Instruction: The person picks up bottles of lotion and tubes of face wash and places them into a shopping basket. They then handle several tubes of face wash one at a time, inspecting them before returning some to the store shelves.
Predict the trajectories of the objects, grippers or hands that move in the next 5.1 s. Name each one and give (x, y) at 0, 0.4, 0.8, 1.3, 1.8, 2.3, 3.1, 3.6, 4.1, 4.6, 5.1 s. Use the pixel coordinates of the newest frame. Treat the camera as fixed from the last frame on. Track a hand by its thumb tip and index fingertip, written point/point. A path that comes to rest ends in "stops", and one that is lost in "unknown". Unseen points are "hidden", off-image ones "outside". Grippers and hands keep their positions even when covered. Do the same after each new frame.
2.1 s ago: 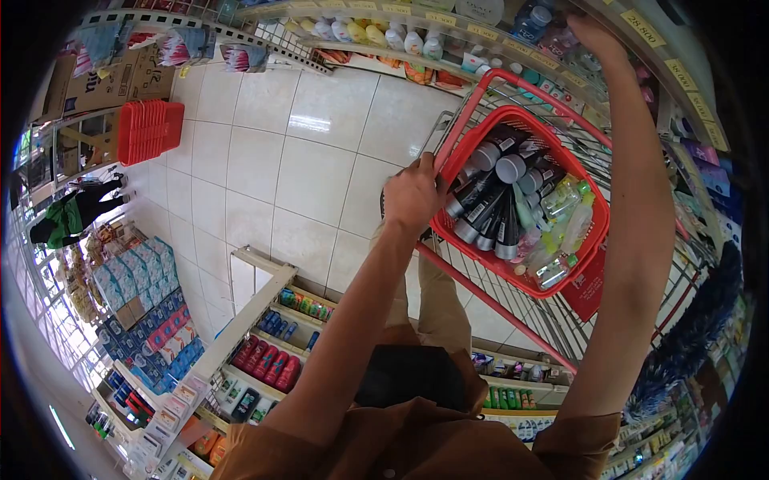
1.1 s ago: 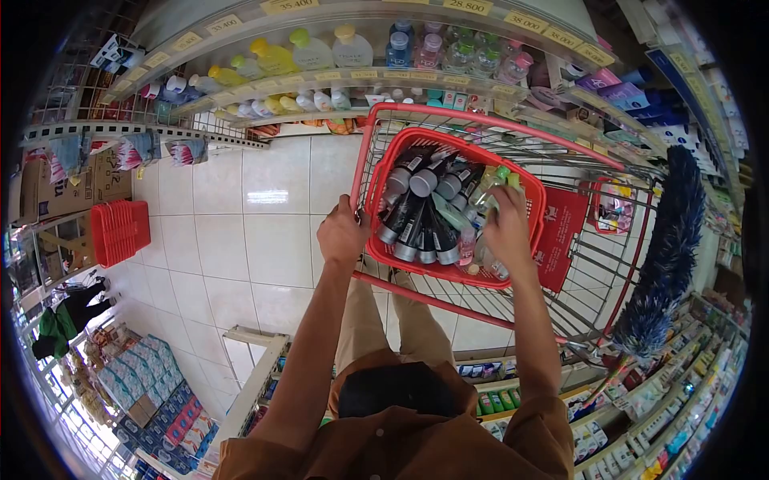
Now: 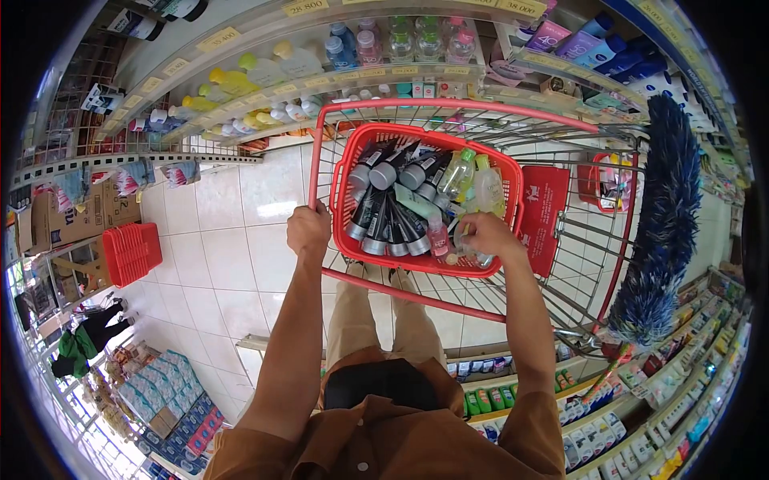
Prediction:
red wire shopping cart: (477, 214) (473, 207) (468, 197) (449, 187) (421, 183) (408, 182) (407, 182) (411, 181) (411, 182) (411, 183) (421, 185)
small pink bottle: (439, 236) (435, 226) (442, 228) (394, 44) (392, 21) hidden hidden hidden hidden hidden hidden
right hand: (465, 242)/(465, 233) (431, 239)/(436, 212) (448, 231)/(448, 213) (401, 77)/(415, 49) (373, 18)/(384, 6) outside (362, 1)/outside (376, 1)/outside (370, 6)/outside (365, 8)/outside (354, 3)/outside

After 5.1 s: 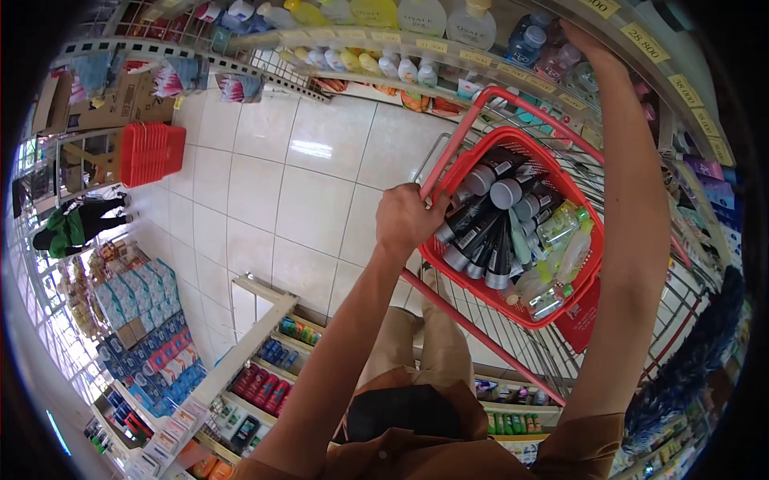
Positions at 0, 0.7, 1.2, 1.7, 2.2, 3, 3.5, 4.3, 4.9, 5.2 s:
red wire shopping cart: (550, 240) (564, 251) (561, 258) (562, 261) (563, 253) (539, 234) (536, 217) (533, 199) (536, 200) (536, 205)
small clear bottle with green cap: (548, 301) (548, 301) (548, 301) (540, 304) (568, 284) (644, 105) hidden hidden hidden hidden
left hand: (443, 196)/(419, 206) (439, 189)/(419, 203) (437, 187)/(417, 202) (439, 177)/(415, 194) (512, 177)/(498, 135) (546, 136)/(532, 102) (543, 131)/(532, 94) stops
right hand: (563, 4)/outside (598, 186)/(610, 160) (566, 292)/(575, 285) (548, 295)/(557, 287) (575, 306)/(585, 290) (651, 132)/(656, 141) (649, 58)/(650, 56) (628, 17)/(637, 8) (621, 11)/(633, 4) (622, 14)/(630, 7)

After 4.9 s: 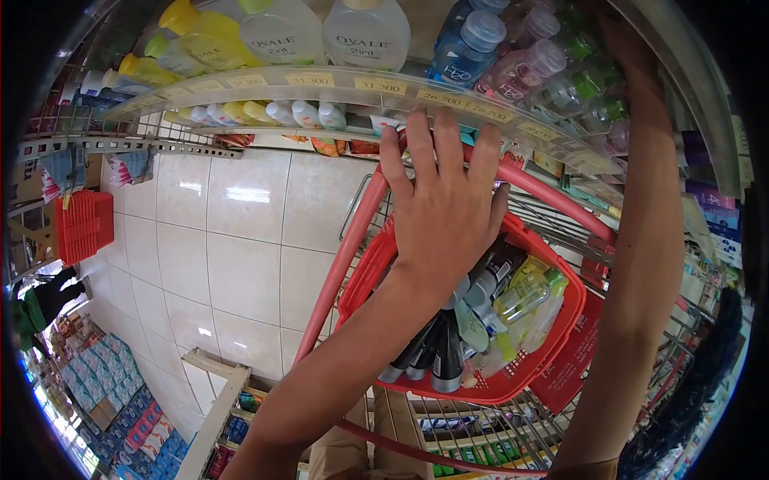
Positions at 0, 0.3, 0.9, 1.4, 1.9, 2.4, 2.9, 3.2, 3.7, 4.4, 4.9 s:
red wire shopping cart: (493, 314) (491, 315) (504, 318) (506, 316) (511, 312) (504, 313) (500, 314) (500, 314) (503, 315) (490, 313) (487, 309)
small clear bottle with green cap: (527, 295) (527, 295) (527, 295) (527, 295) (521, 298) (507, 316) (598, 315) (665, 217) (670, 113) hidden hidden
left hand: (490, 189)/(484, 128) (489, 186)/(483, 128) (498, 187)/(489, 130) (499, 187)/(488, 130) (496, 190)/(486, 132) (495, 189)/(484, 129) (495, 189)/(483, 127) (494, 187)/(484, 127) (493, 188)/(482, 130) (480, 172)/(482, 129) (484, 180)/(485, 130)
right hand: outside outside (633, 289)/(649, 269) (508, 352)/(520, 345) (539, 272)/(548, 282) (512, 294)/(527, 285) (636, 344)/(631, 348) (680, 284)/(674, 280) (680, 155)/(687, 168) (644, 11)/(638, 3) outside

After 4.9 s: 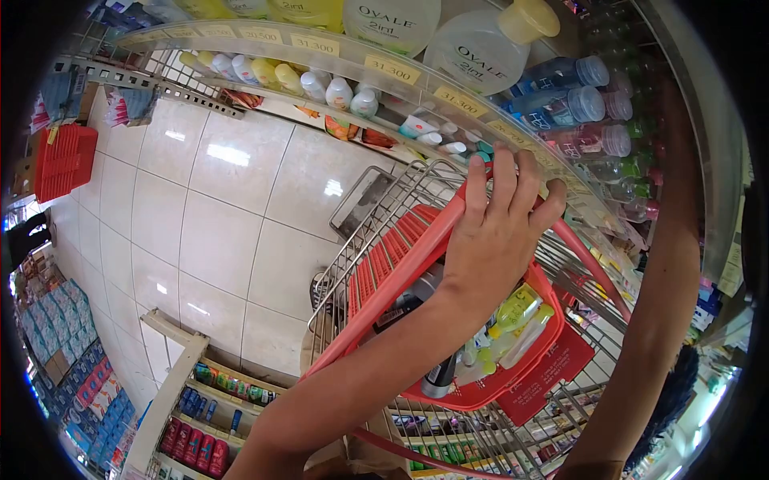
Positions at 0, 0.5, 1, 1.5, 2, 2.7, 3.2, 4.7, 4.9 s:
red wire shopping cart: (478, 324) (478, 323) (479, 322) (482, 334) (489, 333) (499, 357) (499, 357) (419, 443) outside
small Ovale bottle with light green cap: (477, 366) (477, 366) (477, 366) (477, 366) (477, 366) (474, 373) (476, 372) (481, 408) (444, 422)
left hand: (527, 220)/(548, 181) (527, 219)/(547, 182) (528, 218)/(548, 180) (531, 228)/(550, 179) (535, 233)/(556, 185) outside outside (430, 330)/(452, 319) (358, 336)/(366, 315)
right hand: (673, 70)/(672, 62) (662, 57)/(668, 54) (660, 60)/(671, 57) (664, 164)/(672, 152) (550, 366)/(560, 363) (486, 383)/(497, 372) (485, 383)/(495, 364) (511, 438)/(519, 433) (485, 463)/(490, 452)

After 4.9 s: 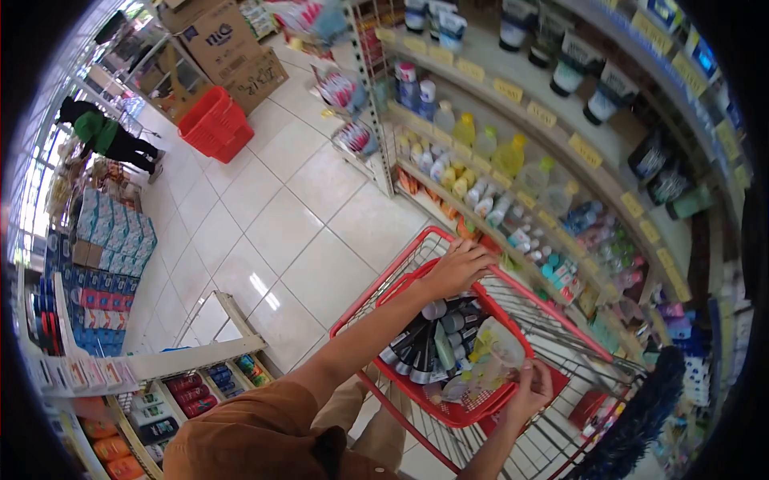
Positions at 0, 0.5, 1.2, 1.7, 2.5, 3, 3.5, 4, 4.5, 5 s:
red wire shopping cart: (475, 358) (461, 385) (452, 345) (444, 322) (441, 290) (443, 287) (442, 282) (438, 286) (453, 289) (453, 299)
small Ovale bottle with light green cap: (505, 347) (494, 292) (506, 161) (484, 128) hidden hidden hidden hidden hidden hidden
left hand: (487, 275)/(495, 263) (349, 249)/(331, 231) (355, 254)/(348, 263) (366, 239)/(360, 250) (376, 218)/(373, 231) stops
right hand: (527, 363)/(529, 359) (525, 329)/(520, 325) (502, 185)/(512, 191) (476, 118)/(488, 113) (492, 111)/(504, 109) (492, 117)/(500, 115) (493, 115)/(501, 111) (489, 104)/(501, 101) (473, 216)/(478, 210) (492, 306)/(507, 306)

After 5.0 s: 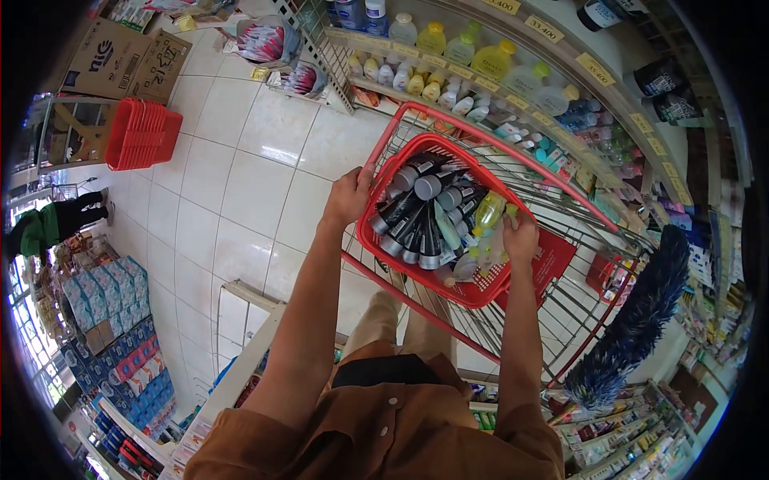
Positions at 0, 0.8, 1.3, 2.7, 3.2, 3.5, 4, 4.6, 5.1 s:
large Ovale bottle with light green cap: (501, 238) (510, 255) (531, 214) (543, 238) (544, 241) (547, 238) (562, 195) (578, 140) (557, 99)
right hand: (506, 215)/(519, 211) (529, 242)/(539, 241) (568, 220)/(561, 230) (600, 245)/(592, 252) (608, 248)/(599, 255) (609, 247)/(598, 258) (595, 242)/(589, 240) (580, 188)/(587, 190) (553, 120)/(564, 126)

